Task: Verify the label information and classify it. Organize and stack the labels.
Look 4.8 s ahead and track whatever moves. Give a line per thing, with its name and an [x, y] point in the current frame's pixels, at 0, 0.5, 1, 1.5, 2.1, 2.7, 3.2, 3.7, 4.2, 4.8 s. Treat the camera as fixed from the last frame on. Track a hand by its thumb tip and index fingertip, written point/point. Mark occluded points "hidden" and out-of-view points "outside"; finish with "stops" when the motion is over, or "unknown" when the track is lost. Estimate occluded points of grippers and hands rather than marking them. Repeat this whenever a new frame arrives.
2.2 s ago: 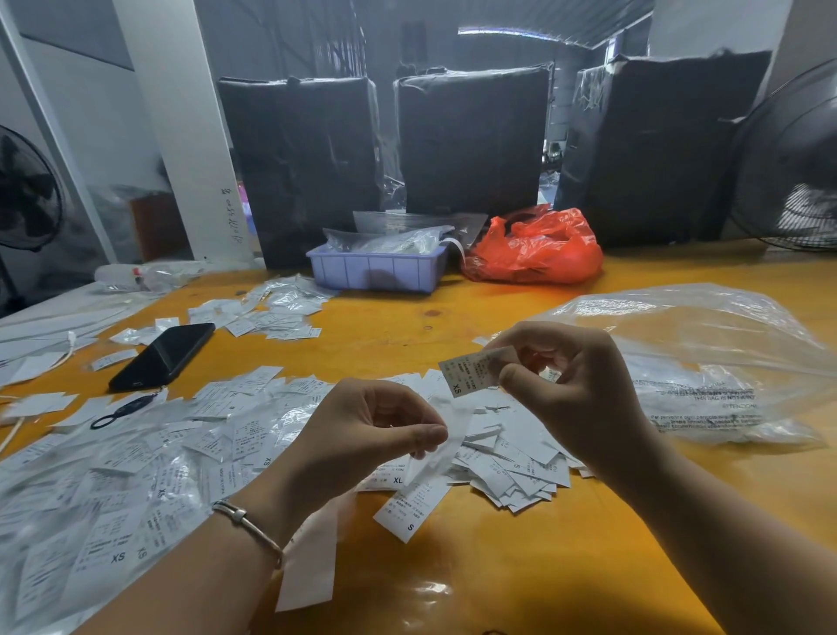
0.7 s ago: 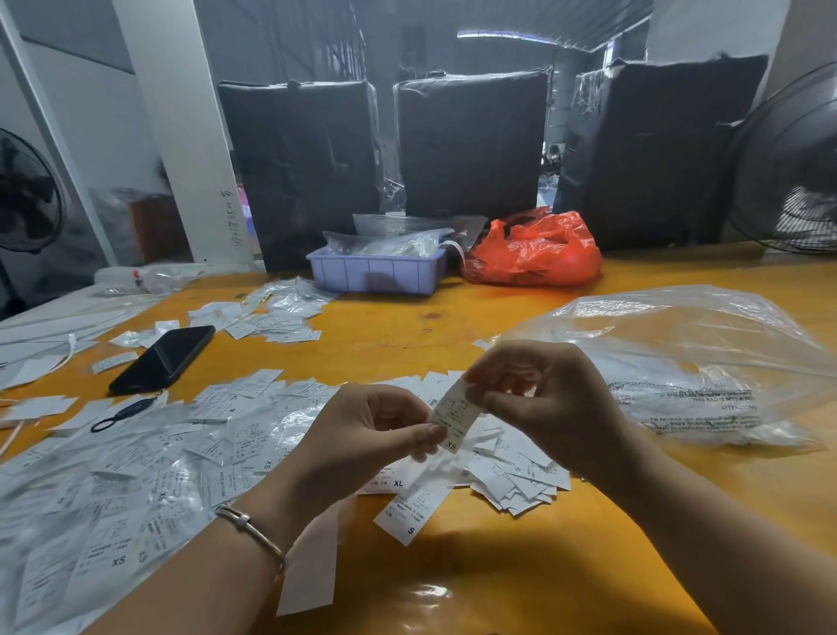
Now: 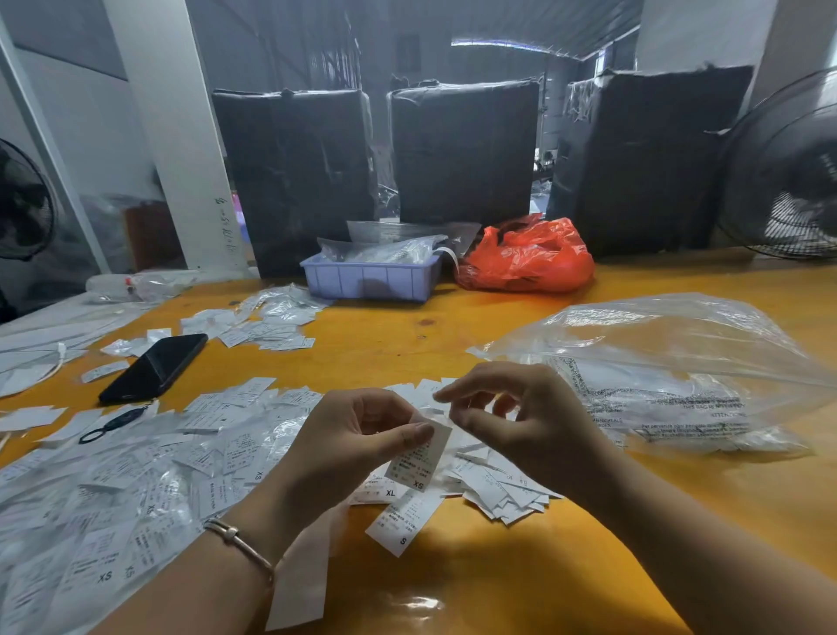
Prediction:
white XS size label: [418, 454] [364, 421] hidden hidden hidden hidden hidden hidden hidden hidden
small clear plastic pouch: [417, 457] [363, 425] hidden hidden hidden hidden hidden hidden hidden hidden
white L size label: hidden hidden hidden hidden hidden hidden [470, 427] [472, 418] [467, 430] [451, 419]
small clear plastic pouch: hidden hidden hidden hidden [435, 420] [393, 414] [390, 437] [392, 439] stops
left hand: [432, 430]/[431, 432] [370, 391]/[382, 394] [326, 397]/[318, 425] [346, 403]/[352, 389] [446, 437]/[444, 371] [397, 403]/[385, 413] [406, 427]/[398, 394] [409, 432]/[407, 412] [402, 417]/[409, 418] [402, 432]/[400, 408]
right hand: [452, 410]/[434, 403] [536, 381]/[515, 392] [599, 388]/[590, 383] [614, 382]/[603, 380] [448, 436]/[441, 441] [466, 432]/[463, 430] [482, 421]/[476, 418] [477, 414]/[469, 388] [479, 429]/[465, 396] [489, 411]/[467, 363]

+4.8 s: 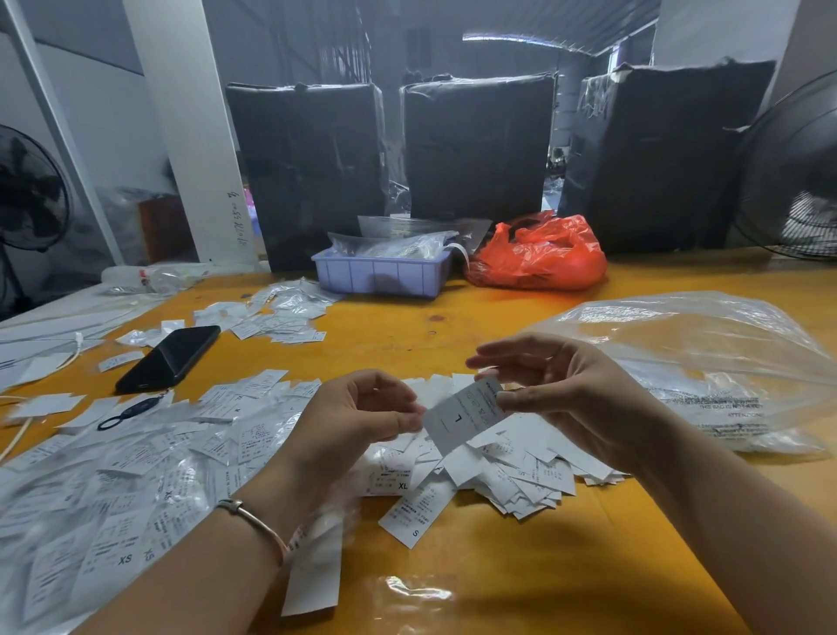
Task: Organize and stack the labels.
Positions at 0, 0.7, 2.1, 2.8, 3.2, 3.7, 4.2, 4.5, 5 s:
white L size label: [466, 414] [491, 394] [517, 357] [490, 384] [503, 373] [498, 393] [500, 385] [499, 393] [476, 408]
small clear plastic pouch: [408, 437] [415, 435] [414, 421] [430, 439] [439, 432] [437, 441] [440, 438] [440, 441] [433, 452]
left hand: [414, 425]/[413, 402] [433, 418]/[421, 414] [422, 402]/[422, 405] [448, 439]/[442, 424] [443, 427]/[452, 410] [450, 434]/[443, 417] [449, 436]/[445, 417] [452, 435]/[447, 417] [449, 436]/[451, 425]
right hand: [503, 406]/[481, 358] [503, 382]/[480, 356] [497, 370]/[513, 311] [480, 384]/[475, 301] [486, 366]/[491, 301] [487, 384]/[465, 333] [488, 376]/[472, 325] [493, 384]/[464, 345] [473, 401]/[454, 345]

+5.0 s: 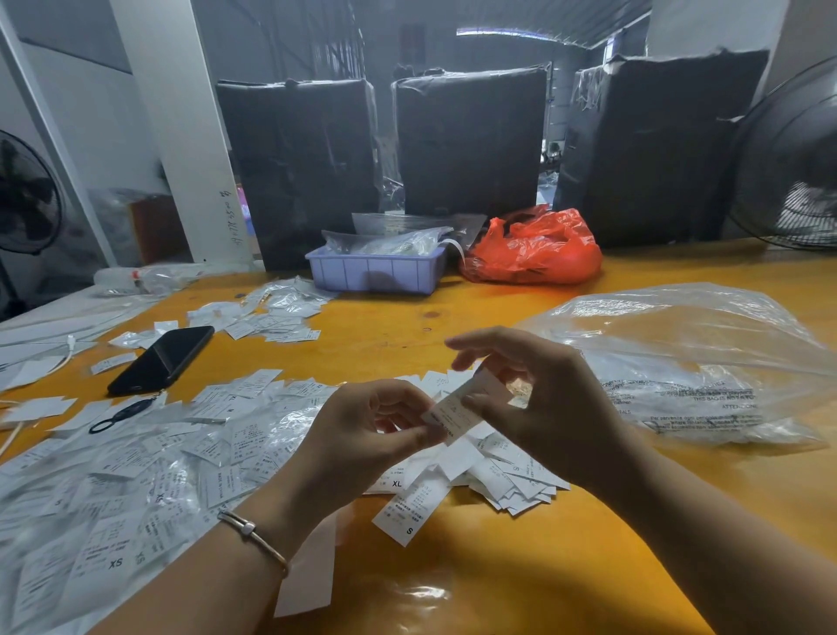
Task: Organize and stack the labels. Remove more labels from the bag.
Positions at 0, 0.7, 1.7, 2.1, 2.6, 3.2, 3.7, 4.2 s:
white L size label: [468, 405] [447, 406] [413, 440] hidden hidden hidden hidden hidden
small clear plastic pouch: hidden hidden hidden hidden hidden hidden [537, 360] [433, 407]
left hand: [442, 433]/[444, 421] [443, 429]/[441, 417] [413, 398]/[422, 398] [333, 398]/[362, 398] [345, 409]/[365, 414] [420, 429]/[421, 418] [424, 429]/[426, 421] [451, 426]/[448, 377]
right hand: [466, 398]/[445, 341] [473, 381]/[461, 366] [478, 408]/[450, 379] [571, 377]/[557, 361] [626, 383]/[616, 392] [617, 377]/[603, 370] [555, 360]/[555, 375] [449, 444]/[450, 406]

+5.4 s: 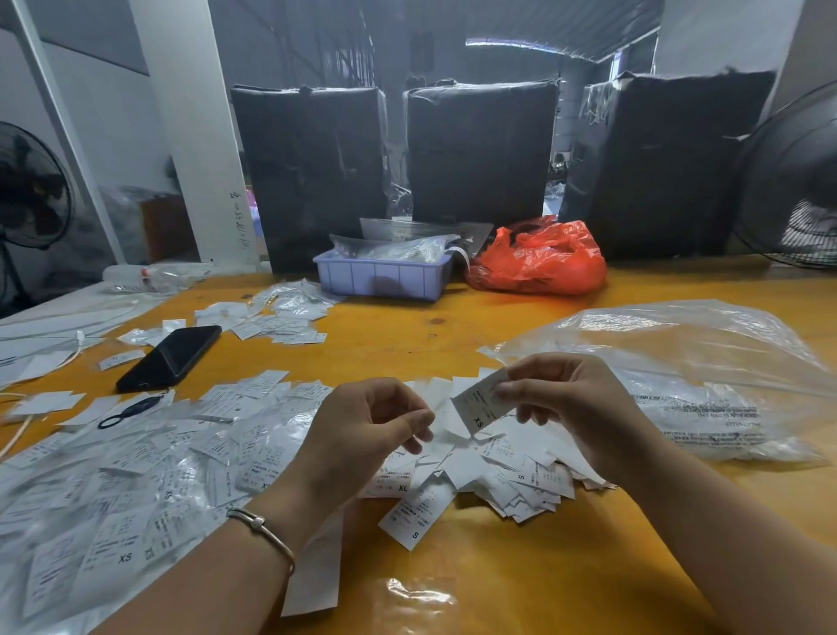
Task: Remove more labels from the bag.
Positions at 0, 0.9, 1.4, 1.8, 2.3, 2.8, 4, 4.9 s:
white XS size label: [485, 401] [477, 384] [482, 410] [465, 429] [453, 429] [446, 446] hidden hidden
small clear plastic pouch: [418, 439] [434, 453] [435, 461] [438, 467] [436, 464] [441, 456] hidden hidden
left hand: [430, 415]/[428, 420] [456, 442]/[443, 436] [455, 440]/[448, 439] [453, 448]/[449, 452] [449, 437]/[449, 443] [449, 442]/[446, 446] [326, 417]/[339, 431] [440, 450]/[447, 428]
right hand: [500, 396]/[496, 390] [495, 383]/[495, 373] [498, 396]/[493, 394] [479, 422]/[471, 408] [481, 406]/[469, 398] [471, 428]/[462, 421] [628, 395]/[621, 397] [622, 365]/[611, 382]

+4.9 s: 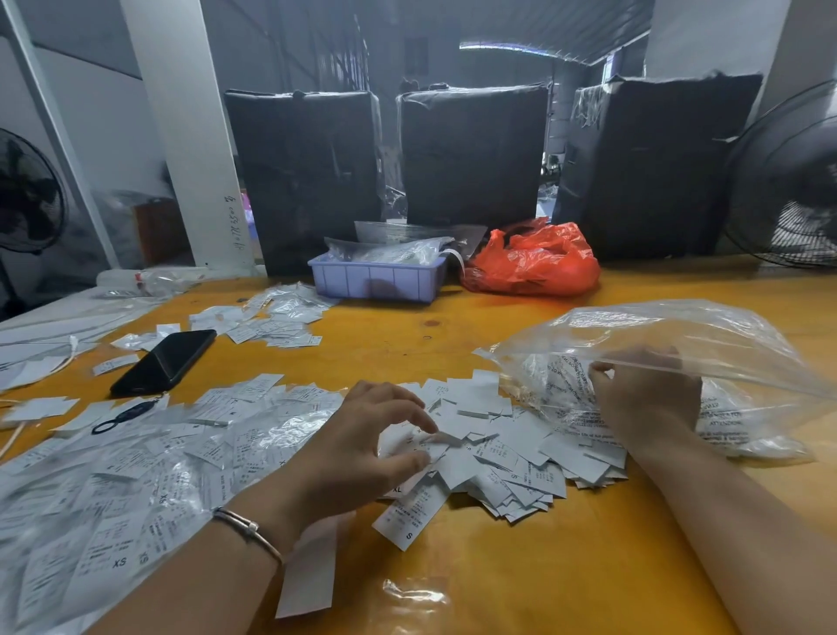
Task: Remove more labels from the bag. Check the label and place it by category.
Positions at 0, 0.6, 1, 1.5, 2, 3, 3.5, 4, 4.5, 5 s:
white M size label: hidden hidden hidden [451, 440] [470, 415] [485, 380] [493, 374] [479, 412] [476, 395] [485, 373]
small clear plastic pouch: hidden [438, 426] [443, 421] [400, 428] [408, 435] [424, 449] [431, 441] [439, 459] [432, 459] [431, 452]
left hand: [433, 451]/[441, 430] [453, 448]/[458, 404] [429, 427]/[422, 429] [411, 403]/[416, 405] [427, 417]/[426, 408] [446, 439]/[431, 433] [443, 422]/[448, 421] [452, 445]/[452, 434] [448, 444]/[449, 436] [439, 434]/[442, 426]
right hand: [613, 365]/[602, 382] [453, 425]/[447, 430] [474, 410]/[467, 403] [459, 443]/[459, 441] [485, 396]/[484, 386] [476, 396]/[465, 391] [490, 377]/[468, 331] [454, 424]/[462, 429] [458, 405]/[457, 363] [471, 382]/[477, 307]

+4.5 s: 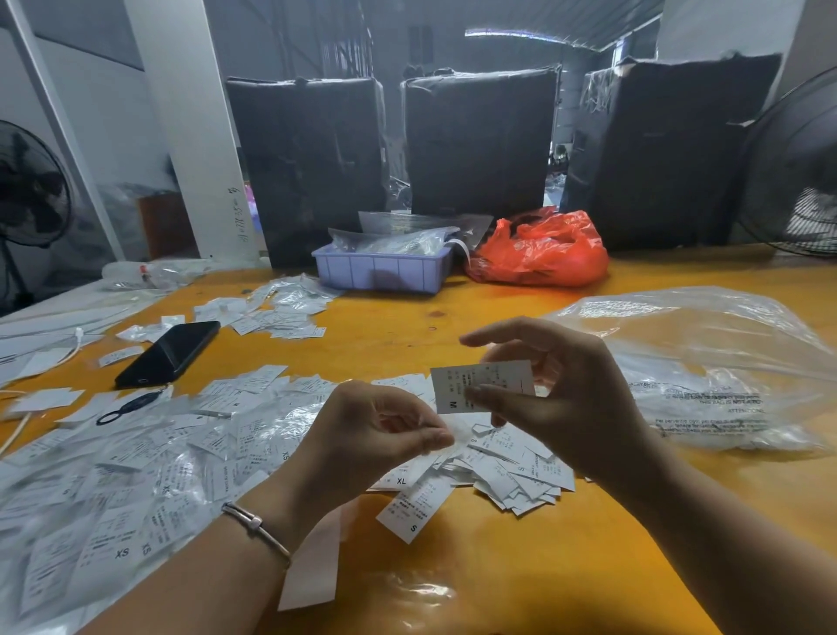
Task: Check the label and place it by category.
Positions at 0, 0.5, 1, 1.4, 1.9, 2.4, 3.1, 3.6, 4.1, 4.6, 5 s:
white M size label: [483, 386] [492, 363] [484, 383] [480, 390] [480, 409] [463, 404] [440, 454] [383, 416] hidden hidden hidden
small clear plastic pouch: [437, 452] [436, 444] [437, 443] [438, 443] [438, 460] [434, 459] [439, 456] [383, 417] hidden hidden hidden
left hand: [454, 436]/[455, 428] [444, 426]/[447, 418] [445, 429]/[449, 418] [450, 427]/[449, 417] [456, 436]/[454, 435] [451, 429]/[451, 427] [448, 424]/[450, 427] [390, 374]/[400, 373] [324, 402]/[358, 398] [378, 387]/[387, 386] [415, 393]/[419, 378]
right hand: [464, 396]/[463, 353] [478, 372]/[484, 295] [480, 379]/[486, 380] [479, 384]/[480, 388] [491, 402]/[485, 406] [475, 384]/[469, 356] [458, 409]/[447, 407] [533, 373]/[524, 374] [621, 382]/[619, 394] [627, 376]/[612, 384] [523, 379]/[509, 386]

